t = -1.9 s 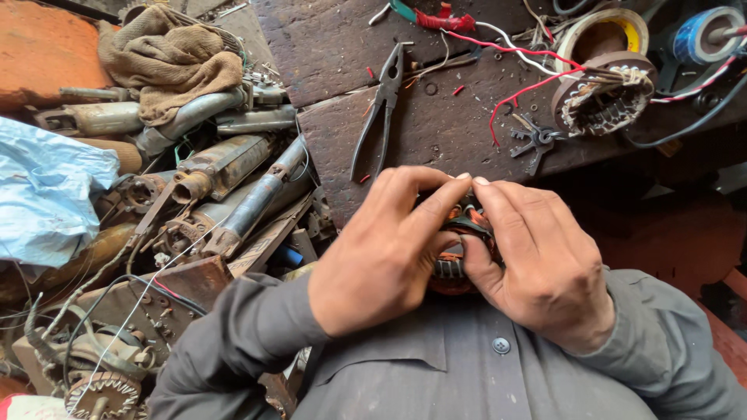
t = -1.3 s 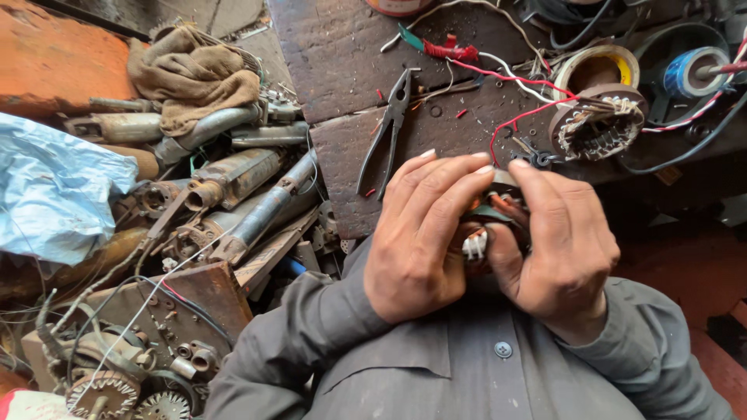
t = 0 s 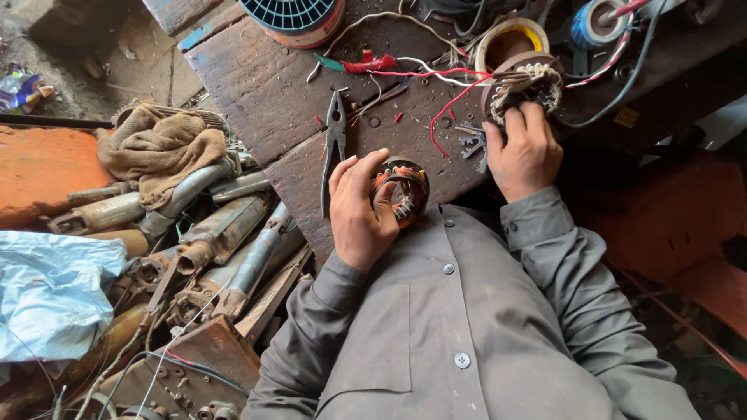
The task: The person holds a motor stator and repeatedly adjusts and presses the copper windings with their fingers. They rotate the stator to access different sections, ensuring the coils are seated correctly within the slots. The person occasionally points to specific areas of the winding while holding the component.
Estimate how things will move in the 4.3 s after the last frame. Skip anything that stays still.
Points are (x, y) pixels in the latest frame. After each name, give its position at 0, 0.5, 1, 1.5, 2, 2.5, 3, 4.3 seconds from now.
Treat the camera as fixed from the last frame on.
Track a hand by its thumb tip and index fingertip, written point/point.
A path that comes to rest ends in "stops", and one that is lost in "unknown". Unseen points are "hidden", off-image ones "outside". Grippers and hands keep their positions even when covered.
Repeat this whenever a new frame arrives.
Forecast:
motor stator with copper windings: (397, 192) (408, 173) (443, 127) (452, 126) (449, 133) (426, 172) (342, 205) (339, 222)
old stator with white lacing and red leads: (524, 91) (642, 66) (702, 99) hidden hidden hidden hidden hidden
left hand: (386, 184)/(382, 153) (395, 165)/(390, 132) (425, 123)/(420, 81) (434, 120)/(418, 82) (425, 117)/(395, 88) (405, 158)/(376, 116) (311, 177)/(264, 127) (234, 283)/(318, 166)
right hand: (485, 125)/(504, 116) (649, 112)/(639, 95) (689, 100)/(686, 104) (645, 61)/(657, 60) (680, 82)/(693, 75) (641, 98)/(644, 88) (393, 189)/(362, 173) (409, 231)/(378, 204)

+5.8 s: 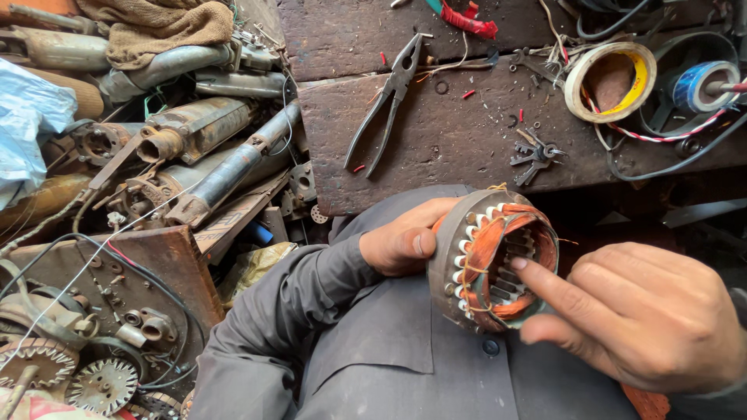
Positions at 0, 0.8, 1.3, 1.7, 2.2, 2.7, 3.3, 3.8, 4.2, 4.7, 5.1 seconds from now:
motor stator with copper windings: (494, 260) (498, 257) (505, 256) (507, 255) (505, 254) (499, 208) (536, 221) (625, 165) (541, 219) (534, 288) (529, 289)
left hand: (422, 238)/(515, 216) (442, 237)/(521, 209) (454, 229)/(528, 219) (461, 235)/(530, 212) (459, 231)/(526, 214) (441, 194)/(495, 179) (461, 226)/(551, 173) (548, 211)/(538, 146) (543, 208)/(547, 150) (512, 323)/(572, 247) (517, 298)/(585, 217)
right hand: (529, 333)/(526, 266) (588, 293)/(566, 254) (622, 282)/(572, 240) (573, 266)/(553, 243) (579, 256)/(561, 224) (637, 259)/(654, 244) (513, 283)/(596, 275) (704, 248)/(695, 151) (562, 294)/(633, 236) (516, 362)/(603, 344) (514, 358)/(589, 346)

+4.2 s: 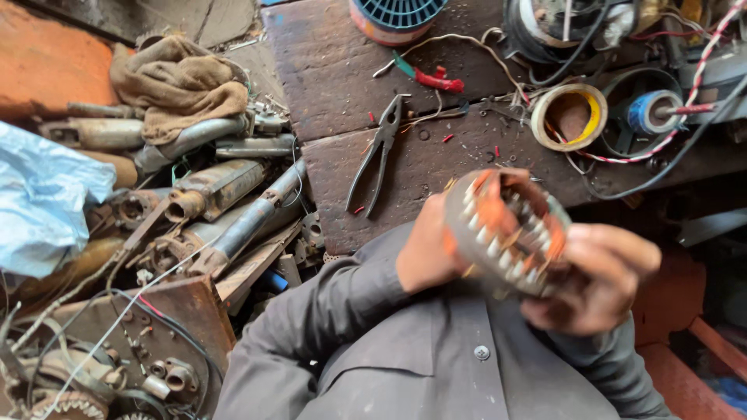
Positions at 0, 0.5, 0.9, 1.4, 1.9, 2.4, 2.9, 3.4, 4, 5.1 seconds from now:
motor stator with copper windings: (507, 232) (504, 297) (493, 295) (486, 279) (489, 297) (508, 327) (528, 329) (469, 227) (535, 187) (520, 224)
left hand: (511, 222)/(508, 170) (486, 332)/(533, 255) (474, 301)/(539, 226) (491, 292)/(512, 218) (482, 257)/(521, 228) (505, 282)/(527, 237) (503, 276)/(543, 227) (464, 207)/(491, 151) (482, 166)/(485, 119) (490, 194)/(512, 145)
right hand: (528, 299)/(586, 240) (495, 372)/(568, 345) (490, 366)/(548, 344) (436, 344)/(481, 362) (437, 360)/(482, 398) (517, 356)/(571, 359) (520, 376)/(594, 359) (416, 295)/(517, 307) (598, 225)/(587, 185) (506, 291)/(561, 263)

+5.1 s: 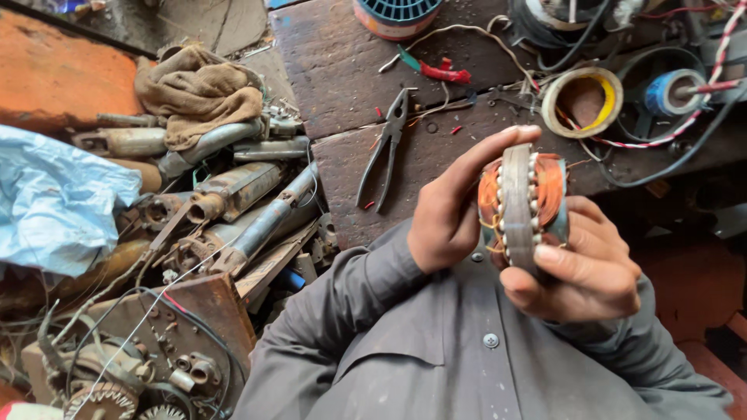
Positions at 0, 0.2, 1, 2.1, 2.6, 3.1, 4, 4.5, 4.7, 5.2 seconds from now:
motor stator with copper windings: (522, 212) (523, 219) (501, 232) (482, 249) (485, 249) (478, 245) (483, 257) (483, 253) (484, 250) (483, 227)
left hand: (492, 184)/(511, 133) (513, 206)/(510, 141) (497, 234)/(482, 159) (501, 255)/(514, 223) (506, 251)/(516, 228) (503, 256)/(523, 236) (500, 273)/(523, 239) (511, 257)/(524, 235) (507, 254)/(519, 231) (506, 224)/(520, 216)
right hand: (509, 280)/(563, 248) (491, 283)/(543, 261) (442, 288)/(480, 260) (527, 253)/(542, 225) (553, 230)/(573, 230) (544, 238)/(569, 213) (541, 245)/(518, 224) (541, 254)/(521, 235) (537, 246)/(510, 220) (520, 303)/(556, 279)

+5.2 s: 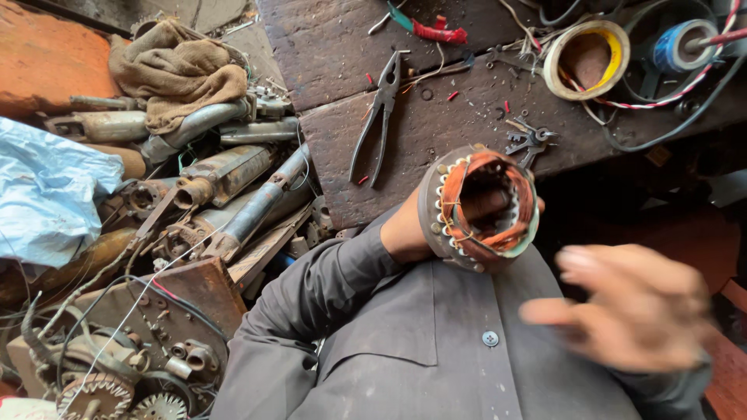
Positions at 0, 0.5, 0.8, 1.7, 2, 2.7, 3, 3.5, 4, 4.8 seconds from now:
motor stator with copper windings: (479, 209) (489, 224) (483, 233) (496, 239) (499, 234) (474, 233) (462, 226) (477, 247) stops
left hand: (503, 205)/(517, 195) (506, 246)/(527, 153) (489, 244)/(505, 204) (484, 232)/(509, 180) (481, 228)/(504, 183) (495, 223)/(516, 180) (492, 208)/(524, 193) (498, 250)/(523, 218) (498, 248)/(521, 216) (498, 247)/(524, 223)
right hand: (518, 286)/(556, 261) (490, 272)/(504, 252) (496, 278)/(496, 266) (477, 298)/(522, 278) (466, 299)/(529, 266) (467, 293)/(486, 269) (574, 232)/(592, 217) (544, 226)/(550, 211) (531, 222)/(559, 210) (554, 250)/(540, 227)

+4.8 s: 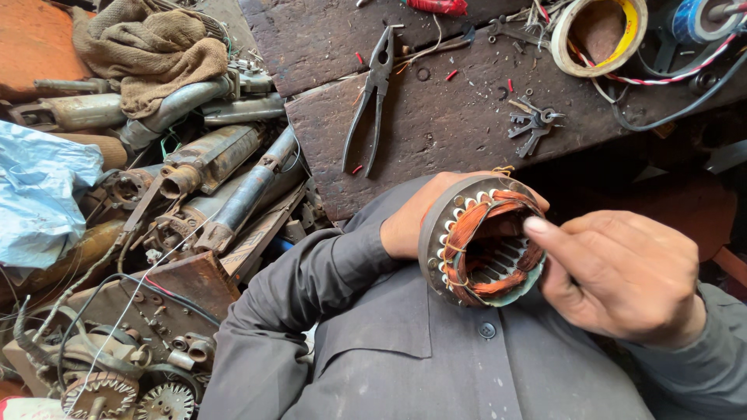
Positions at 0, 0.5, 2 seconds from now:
motor stator with copper windings: (482, 240) (480, 238) (432, 147)
left hand: (499, 239)/(526, 212) (503, 242)/(528, 209) (424, 130)/(427, 113)
right hand: (557, 240)/(543, 217) (550, 238)/(546, 226) (545, 195)/(561, 181)

